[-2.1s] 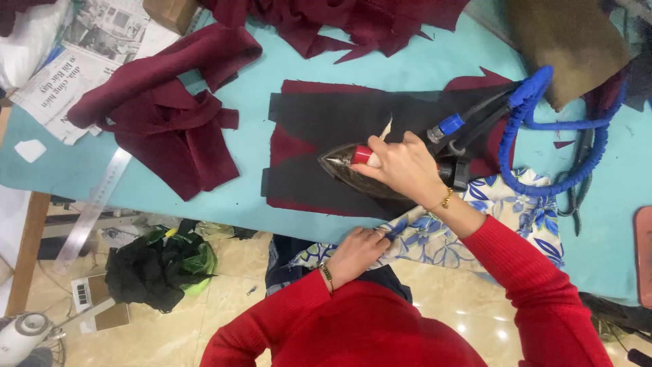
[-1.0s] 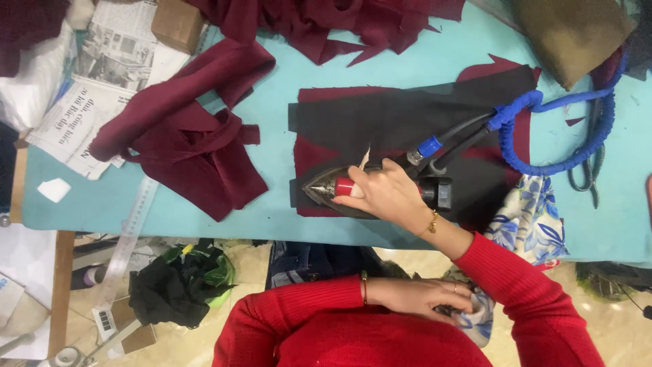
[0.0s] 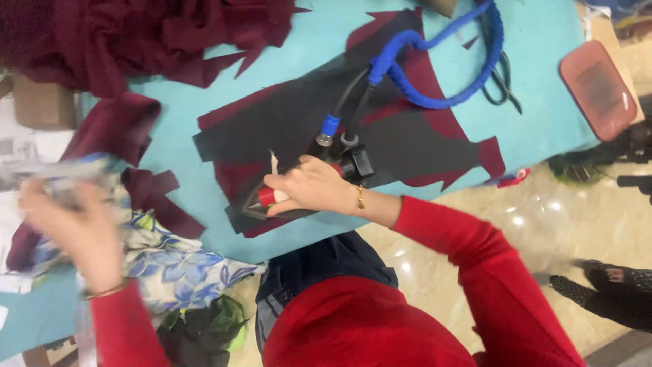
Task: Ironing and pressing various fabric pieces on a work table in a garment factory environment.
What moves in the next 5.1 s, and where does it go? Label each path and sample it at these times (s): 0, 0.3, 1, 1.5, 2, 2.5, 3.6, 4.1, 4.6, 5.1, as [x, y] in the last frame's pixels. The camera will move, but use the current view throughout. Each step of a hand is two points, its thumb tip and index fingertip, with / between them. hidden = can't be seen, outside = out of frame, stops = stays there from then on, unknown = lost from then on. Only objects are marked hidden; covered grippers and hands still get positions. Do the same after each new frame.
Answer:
steam iron with red handle: [297, 190] [351, 165] [436, 138] [492, 155] [485, 152] [454, 136] [493, 153] [425, 104] [416, 86] [412, 48]
blue and white floral cloth: [138, 234] [160, 123] stops
left hand: [85, 185]/[37, 179] [227, 207]/[195, 188] [341, 194]/[327, 167] [347, 191]/[331, 164] [354, 185]/[344, 154] [352, 176]/[344, 146] [362, 186]/[364, 151] [353, 176]/[347, 142] [319, 154]/[300, 126] [318, 156]/[299, 127]
right hand: [272, 220]/[276, 186] [320, 184]/[328, 154] [415, 140]/[429, 121] [474, 163]/[497, 146] [468, 158]/[490, 148] [434, 126]/[456, 117] [470, 169]/[493, 152] [403, 89]/[433, 78] [413, 62]/[438, 70] outside/[436, 12]

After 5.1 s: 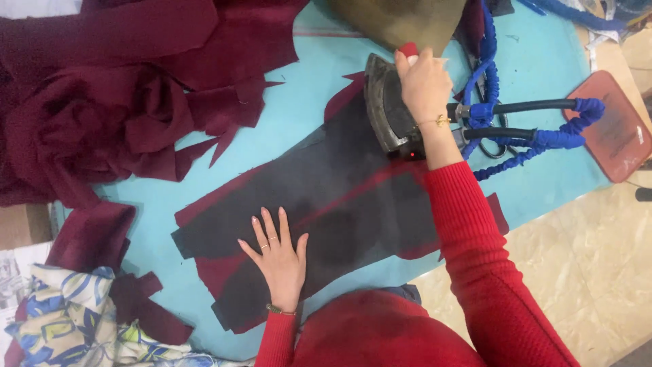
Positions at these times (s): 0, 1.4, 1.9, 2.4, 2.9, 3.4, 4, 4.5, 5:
steam iron with red handle: [397, 104] [378, 136] [381, 138] [435, 195] [461, 216] [405, 217] [408, 225] [386, 207] [359, 204]
left hand: [304, 233]/[281, 209] [319, 216]/[293, 192] [318, 216]/[295, 192] [319, 216]/[295, 191] [319, 226]/[294, 203] [297, 271]/[268, 255] [282, 274]/[248, 264] [247, 301]/[215, 304] [225, 313]/[207, 302]
right hand: [397, 52]/[420, 65] [364, 99]/[386, 100] [363, 110]/[383, 103] [417, 191]/[431, 174] [449, 235]/[458, 213] [387, 229]/[400, 207] [404, 255]/[403, 226] [376, 226]/[379, 197] [353, 229]/[356, 202]

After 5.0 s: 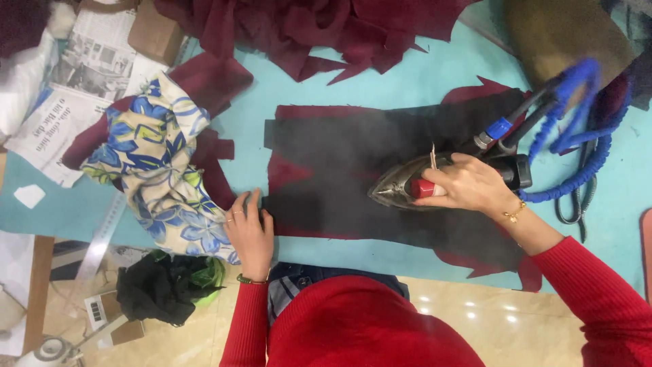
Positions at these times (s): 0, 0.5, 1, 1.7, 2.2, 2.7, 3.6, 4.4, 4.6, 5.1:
steam iron with red handle: [436, 183] [411, 169] [365, 146] [397, 181] [487, 233] [488, 233] [484, 231] [487, 229] [490, 232] [516, 247]
left hand: [262, 211]/[257, 192] [248, 180]/[235, 167] [248, 179]/[233, 162] [247, 178]/[234, 159] [245, 173]/[233, 157] [257, 174]/[240, 160] [399, 206]/[391, 179] [386, 203]/[372, 180] stops
right hand: [418, 201]/[434, 180] [384, 170]/[405, 154] [335, 142]/[354, 127] [370, 189]/[379, 165] [469, 238]/[494, 222] [472, 234]/[494, 223] [473, 242]/[485, 223] [481, 248]/[487, 224] [481, 246]/[484, 221] [505, 259]/[520, 242]

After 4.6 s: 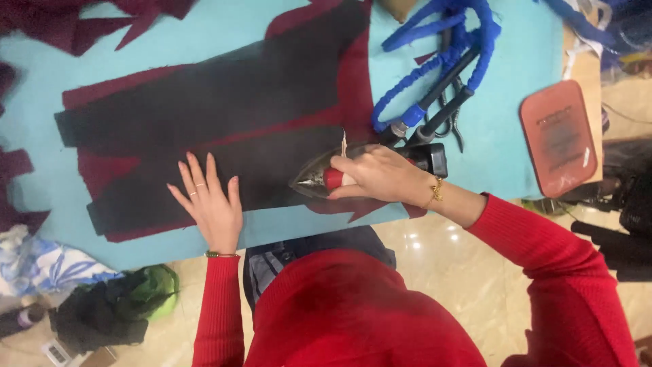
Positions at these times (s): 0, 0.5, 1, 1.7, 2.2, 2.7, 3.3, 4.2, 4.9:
steam iron with red handle: [357, 175] [390, 184] [389, 184] [548, 165] [575, 140] [567, 147] stops
maroon panel with black interfacing: [229, 135] [229, 135] [229, 135] [229, 135] [229, 135] [245, 143] [264, 140] outside outside
left hand: [236, 176]/[212, 155] [236, 174]/[210, 155] [237, 174]/[209, 155] [234, 176]/[204, 158] [225, 179]/[193, 165] [123, 210]/[76, 204] [55, 209]/[63, 199] outside [146, 50]/[138, 51]
right hand: [332, 197]/[335, 168] [367, 202]/[380, 179] [372, 201]/[377, 174] [567, 163]/[561, 150] [588, 140]/[601, 105] [411, 183]/[435, 159] [489, 169]/[492, 161] unknown

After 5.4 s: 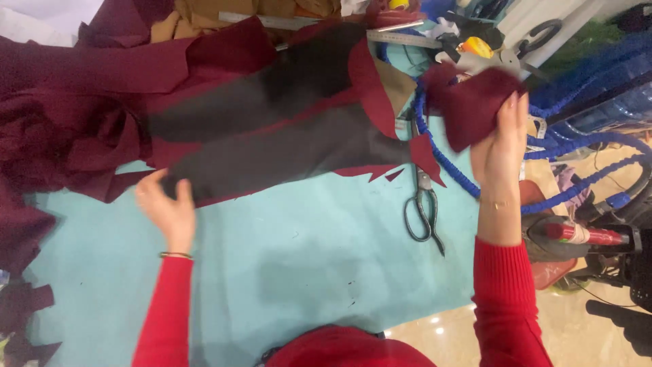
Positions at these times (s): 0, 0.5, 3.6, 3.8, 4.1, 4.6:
blue and white floral cloth: outside outside [13, 295] [26, 309] outside outside
long maroon fabric with curved section: [22, 260] [22, 260] [22, 260] [22, 260] [22, 260] outside
small maroon fabric scrap: [471, 102] [314, 257] hidden [273, 222] [67, 323] outside
left hand: [187, 183]/[169, 175] [294, 238]/[288, 225] outside outside outside [127, 295]/[79, 283]
right hand: [509, 102]/[502, 82] [368, 218]/[373, 205] unknown

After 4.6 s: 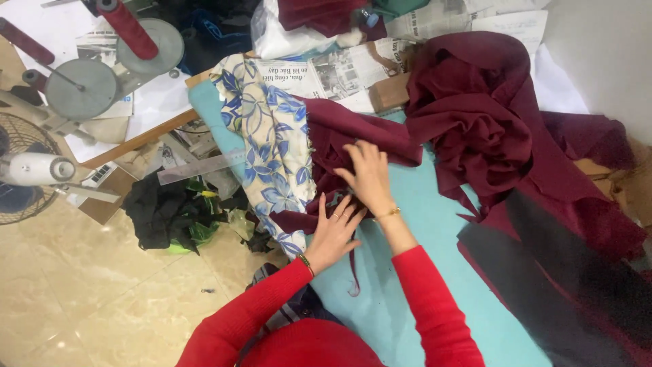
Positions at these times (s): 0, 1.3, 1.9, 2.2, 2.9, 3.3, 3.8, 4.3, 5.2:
long maroon fabric with curved section: [351, 148] [374, 227] [466, 357] outside [474, 360] [464, 361] [472, 362] outside outside
left hand: [358, 241]/[365, 210] [378, 252]/[381, 235] [416, 318]/[407, 307] [499, 287]/[485, 270] [362, 278]/[362, 282] [341, 309]/[348, 299] outside outside outside
right hand: [340, 172]/[347, 149] outside outside outside outside outside outside outside outside

